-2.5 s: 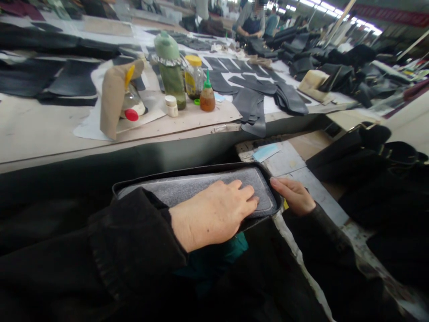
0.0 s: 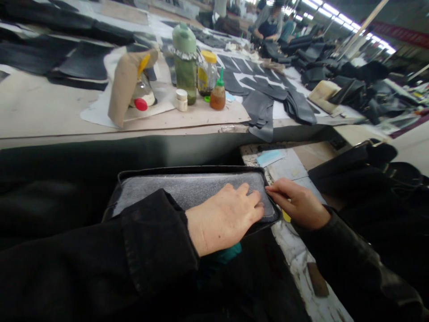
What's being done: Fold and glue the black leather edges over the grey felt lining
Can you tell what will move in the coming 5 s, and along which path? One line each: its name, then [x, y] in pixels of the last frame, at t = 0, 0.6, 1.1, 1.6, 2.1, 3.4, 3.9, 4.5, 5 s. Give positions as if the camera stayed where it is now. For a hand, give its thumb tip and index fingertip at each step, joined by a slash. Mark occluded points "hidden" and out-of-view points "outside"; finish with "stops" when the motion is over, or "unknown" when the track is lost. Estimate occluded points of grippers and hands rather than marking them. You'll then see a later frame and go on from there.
black leather bag with grey felt lining: [193, 194] [191, 193] [195, 193] [192, 194] [196, 191] [194, 212] [194, 209] [198, 206] [200, 203]
left hand: [256, 221]/[260, 212] [259, 211]/[257, 212] [255, 220]/[259, 221] [255, 219]/[260, 219] [254, 220]/[258, 220] [171, 260]/[180, 240] [169, 246]/[175, 238] [180, 233]/[182, 237] [198, 250]/[209, 227]
right hand: [269, 193]/[269, 197] [270, 193]/[271, 199] [278, 206]/[274, 204] [273, 209]/[269, 208] [267, 183]/[265, 180] [241, 249]/[231, 230] [216, 235]/[214, 234] [212, 223]/[217, 231] [220, 225]/[220, 209]

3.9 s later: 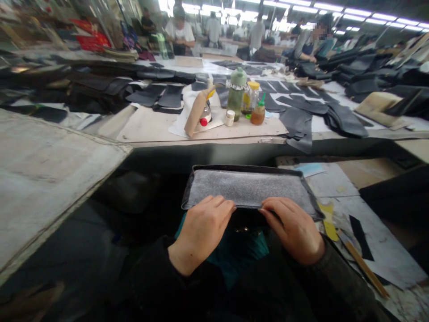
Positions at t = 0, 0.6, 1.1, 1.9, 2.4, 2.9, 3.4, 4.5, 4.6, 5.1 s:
left hand: [233, 211]/[233, 211] [239, 204]/[241, 208] [251, 221]/[258, 208] [298, 220]/[299, 219] [302, 213]/[300, 214] [304, 206]/[302, 208] [204, 213]/[208, 202] [197, 204]/[198, 193] [197, 202]/[188, 181] [198, 201]/[185, 180]
right hand: [266, 211]/[263, 212] [261, 204]/[264, 212] [269, 204]/[269, 194] [320, 226]/[314, 224] [317, 218]/[314, 206] [305, 209]/[311, 187] [306, 209]/[308, 190] [218, 225]/[208, 212] [216, 222]/[208, 209] [216, 223]/[205, 210]

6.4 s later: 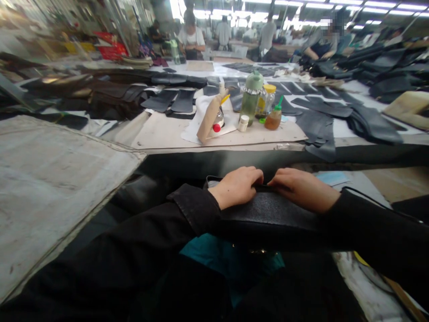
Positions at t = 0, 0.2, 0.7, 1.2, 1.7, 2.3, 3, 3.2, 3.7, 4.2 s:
black leather bag with grey felt lining: [271, 213] [273, 214] [279, 212] [279, 211] [277, 216] [274, 212] [264, 205] [264, 210] [264, 212] [271, 212]
left hand: [253, 187]/[260, 186] [255, 188]/[259, 190] [257, 198]/[258, 200] [283, 195]/[275, 193] [309, 193]/[308, 187] [315, 203]/[311, 204] [217, 189]/[220, 179] [216, 189]/[219, 179] [216, 188]/[220, 180] [216, 187]/[219, 184]
right hand: [275, 187]/[270, 189] [277, 190]/[270, 192] [311, 173]/[296, 169] [320, 191]/[312, 187] [324, 188]/[319, 189] [333, 205]/[314, 199] [251, 178]/[249, 176] [225, 185]/[225, 181] [224, 179]/[224, 183] [227, 192]/[223, 191]

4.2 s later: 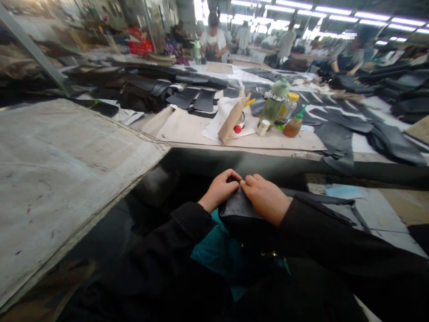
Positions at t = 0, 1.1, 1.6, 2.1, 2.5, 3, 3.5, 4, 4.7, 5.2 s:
black leather bag with grey felt lining: [285, 216] [269, 206] [274, 205] [280, 209] [280, 208] [280, 208] [285, 211] [292, 214] [290, 213] [285, 207]
yellow Y-shaped plastic template: [397, 264] [397, 264] [421, 254] outside [381, 178] [200, 179] [213, 172] [224, 168] [226, 166] [229, 167]
left hand: [237, 185]/[240, 182] [245, 187]/[245, 182] [273, 194]/[272, 188] [290, 196]/[293, 191] [300, 193]/[328, 238] [199, 171]/[207, 164] [217, 171]/[217, 163] [233, 170]/[235, 168] [237, 172]/[239, 169] [240, 174]/[243, 171]
right hand: [249, 190]/[244, 189] outside unknown

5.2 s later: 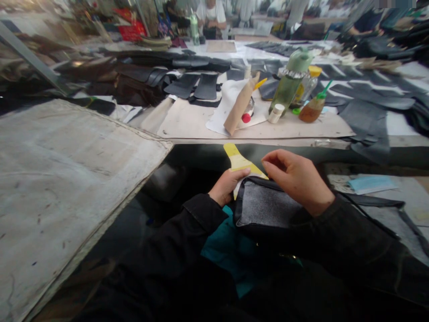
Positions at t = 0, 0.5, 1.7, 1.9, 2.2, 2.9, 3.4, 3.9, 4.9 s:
black leather bag with grey felt lining: [312, 215] [312, 215] [297, 213] [299, 215] [295, 213] [338, 269] [338, 269] [338, 269] [328, 232]
yellow Y-shaped plastic template: [240, 165] [247, 164] [271, 181] [278, 193] [295, 173] [216, 215] [232, 311] [204, 277] [223, 246]
left hand: [253, 173]/[256, 168] [256, 175]/[261, 170] [249, 163]/[253, 164] [259, 177]/[262, 179] [256, 177]/[258, 180] [225, 222]/[230, 220] [206, 317]/[211, 292] [212, 270]/[210, 287] [233, 236]/[231, 256]
right hand: [267, 165]/[263, 165] [269, 163]/[265, 162] [278, 177]/[274, 172] [287, 186]/[278, 184] [306, 179]/[295, 170] [243, 194]/[227, 166] [247, 289]/[255, 294] [251, 220]/[251, 222] [246, 223]/[240, 222]

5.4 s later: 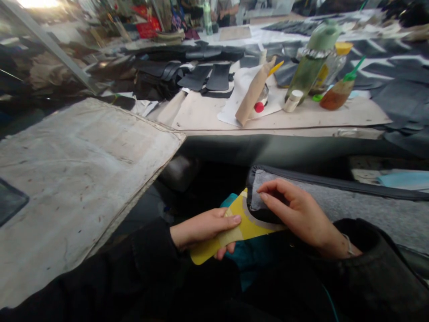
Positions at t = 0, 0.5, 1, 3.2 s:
black leather bag with grey felt lining: [345, 210] [352, 211] [356, 225] [335, 224]
yellow Y-shaped plastic template: [233, 226] [236, 224] [247, 241] outside
left hand: [242, 218]/[243, 234] [248, 218]/[245, 234] [250, 237]/[247, 249] [243, 202]/[242, 191]
right hand: [263, 196]/[258, 195] [262, 198]/[256, 197] [306, 200]/[303, 185] [417, 251]/[398, 241]

